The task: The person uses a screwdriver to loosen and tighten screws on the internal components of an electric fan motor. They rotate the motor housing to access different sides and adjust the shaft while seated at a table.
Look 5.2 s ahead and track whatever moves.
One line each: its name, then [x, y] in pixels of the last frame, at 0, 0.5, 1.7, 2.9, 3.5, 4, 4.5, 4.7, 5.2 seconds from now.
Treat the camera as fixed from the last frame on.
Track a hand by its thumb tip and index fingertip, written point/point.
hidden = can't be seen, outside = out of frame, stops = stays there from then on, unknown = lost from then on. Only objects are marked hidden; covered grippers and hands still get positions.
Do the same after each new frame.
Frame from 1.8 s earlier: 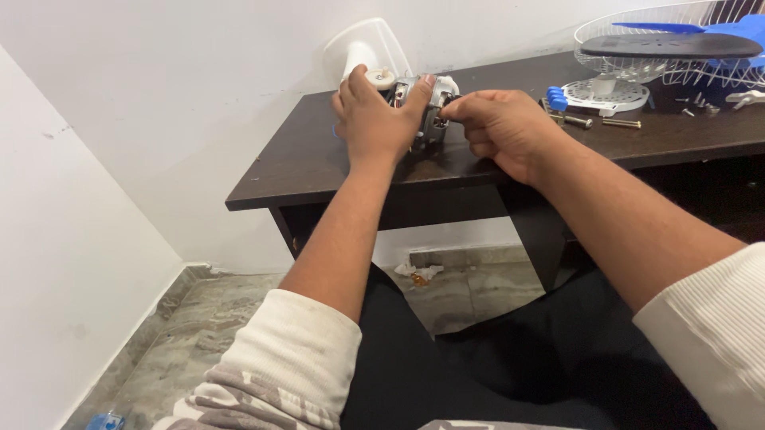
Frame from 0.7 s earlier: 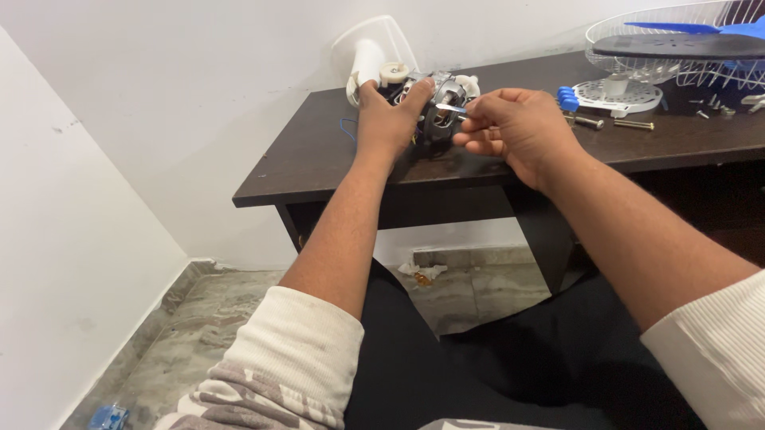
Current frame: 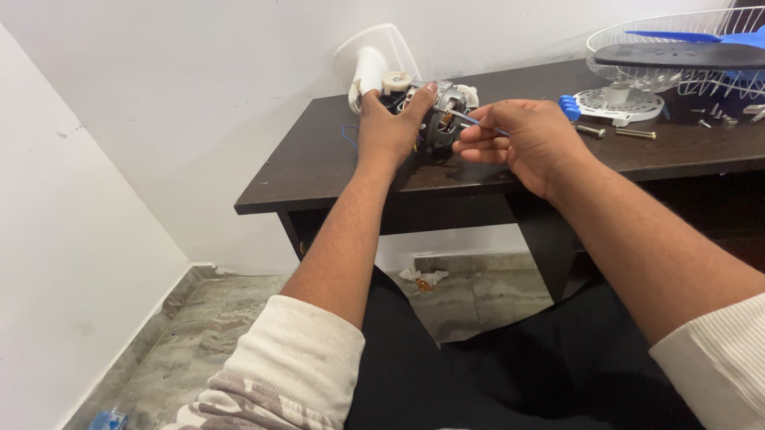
small blue screwdriver: [467, 119] [468, 125] hidden [461, 108] [451, 113] [449, 111] [451, 115] [405, 218] [405, 218]
left hand: [433, 89]/[375, 93] [431, 89]/[379, 93] [429, 91]/[399, 92] [430, 86]/[403, 92] [433, 89]/[403, 95] [431, 90]/[408, 100] [434, 91]/[406, 96] [437, 93]/[408, 97] [438, 95]/[418, 103]
right hand: [489, 119]/[475, 119] [473, 116]/[466, 126] [460, 126]/[464, 120] [455, 115]/[460, 107] [460, 114]/[473, 112] [461, 101]/[463, 113] [463, 112]/[466, 118] [457, 137]/[441, 142] [421, 289]/[417, 288]

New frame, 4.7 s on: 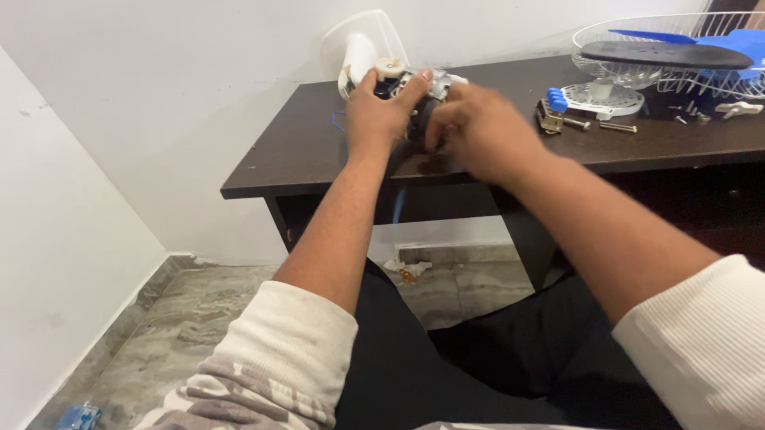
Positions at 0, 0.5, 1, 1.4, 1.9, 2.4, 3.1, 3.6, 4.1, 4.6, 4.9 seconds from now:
small blue screwdriver: [398, 205] [398, 205] [372, 327] [416, 262] [444, 193] [473, 123] [462, 107] [458, 109] [459, 109] [454, 107] [455, 103]
left hand: [432, 79]/[402, 84] [433, 81]/[412, 89] [429, 81]/[401, 83] [429, 80]/[387, 82] [429, 81]/[376, 80] [429, 83]/[385, 85] [430, 80]/[388, 81] [430, 81]/[385, 80] [431, 81]/[390, 80] stops
right hand: [452, 124]/[436, 129] [414, 276]/[410, 276] [392, 338]/[402, 337] [444, 272]/[423, 268] [459, 197]/[450, 200] [471, 107]/[469, 112] [478, 104]/[468, 117] [477, 107]/[469, 118] [476, 108]/[468, 118] [467, 116]/[469, 107] [472, 93]/[471, 108]

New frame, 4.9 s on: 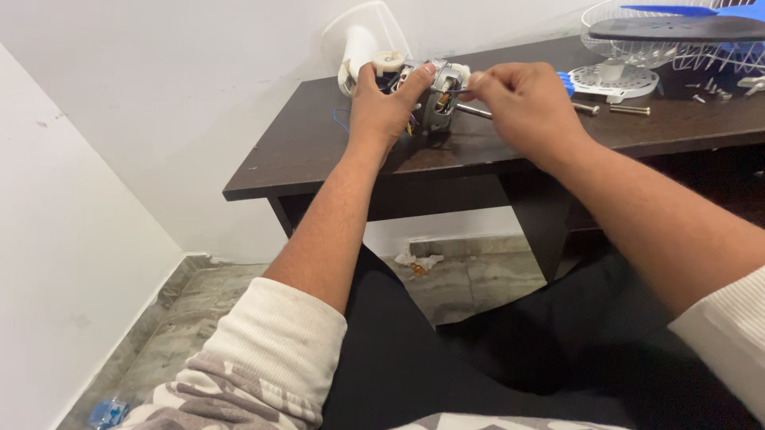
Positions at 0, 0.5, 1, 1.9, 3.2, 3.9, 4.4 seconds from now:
right hand: [472, 81]/[472, 96] [468, 89]/[476, 86] [470, 90]/[462, 112] [480, 91]/[477, 109] [470, 94]/[472, 100] [466, 94]/[466, 98] [462, 96]/[455, 109]

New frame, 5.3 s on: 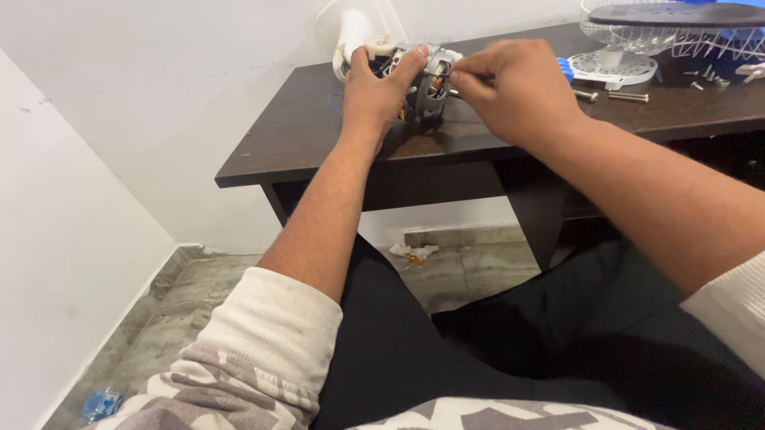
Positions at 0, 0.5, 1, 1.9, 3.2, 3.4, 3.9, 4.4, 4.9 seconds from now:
left hand: [423, 55]/[385, 58] [422, 55]/[385, 60] [423, 57]/[387, 63] [420, 56]/[386, 64] [419, 56]/[377, 68] [420, 56]/[377, 66] stops
right hand: [452, 70]/[455, 71] [452, 70]/[449, 96] [457, 78]/[453, 95] [449, 81]/[453, 80] [460, 78]/[453, 85] [454, 79]/[453, 71] [466, 76]/[459, 91] [455, 79]/[459, 83] [469, 78]/[463, 97]

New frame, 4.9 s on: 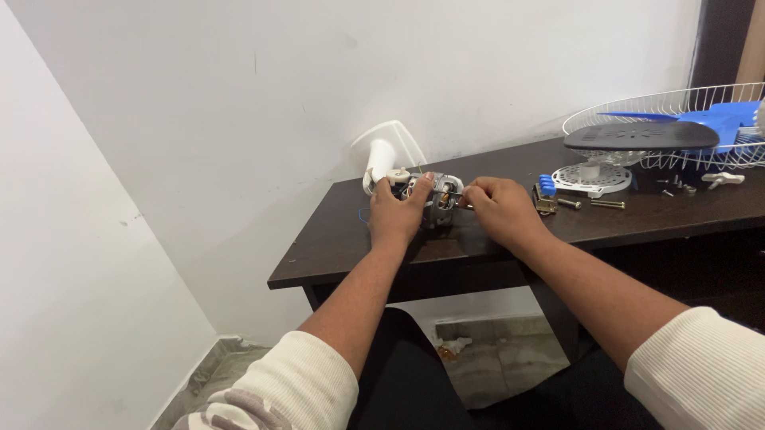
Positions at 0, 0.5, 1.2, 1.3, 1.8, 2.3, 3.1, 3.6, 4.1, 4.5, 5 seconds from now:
right hand: [467, 189]/[465, 202] [457, 196]/[464, 193] [469, 197]/[452, 187] [470, 199]/[454, 186] [465, 197]/[462, 189] [470, 191]/[468, 202] [465, 194]/[459, 211] [463, 190]/[461, 207] [496, 179]/[495, 182] [472, 177]/[478, 180] [445, 186]/[453, 195]

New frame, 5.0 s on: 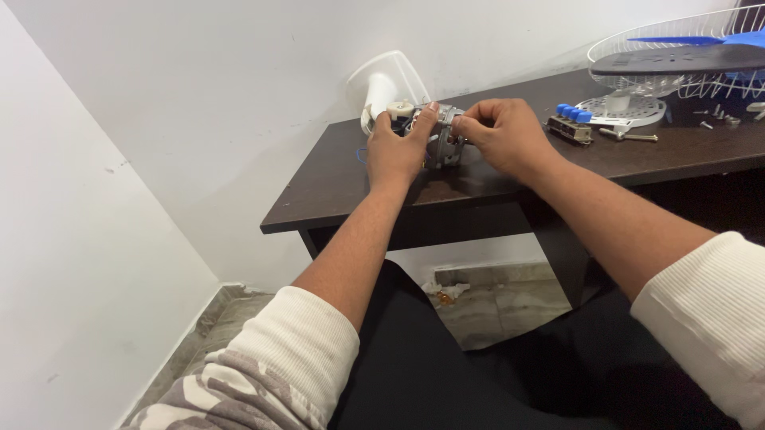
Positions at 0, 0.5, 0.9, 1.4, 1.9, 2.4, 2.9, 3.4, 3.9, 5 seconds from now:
left hand: [434, 109]/[400, 120] [435, 106]/[401, 117] [436, 107]/[402, 118] [435, 105]/[402, 117] [435, 105]/[402, 118] [433, 104]/[399, 119] [384, 93]/[390, 104] [417, 110]/[397, 116] [414, 111]/[397, 115] [418, 109]/[405, 108]
right hand: [454, 122]/[463, 134] [459, 116]/[466, 127] [453, 122]/[465, 134] [455, 124]/[463, 124] [454, 123]/[468, 119] [457, 115]/[467, 127] [459, 120]/[468, 129] [460, 125]/[470, 128] [461, 122]/[473, 123] [462, 114]/[464, 138]

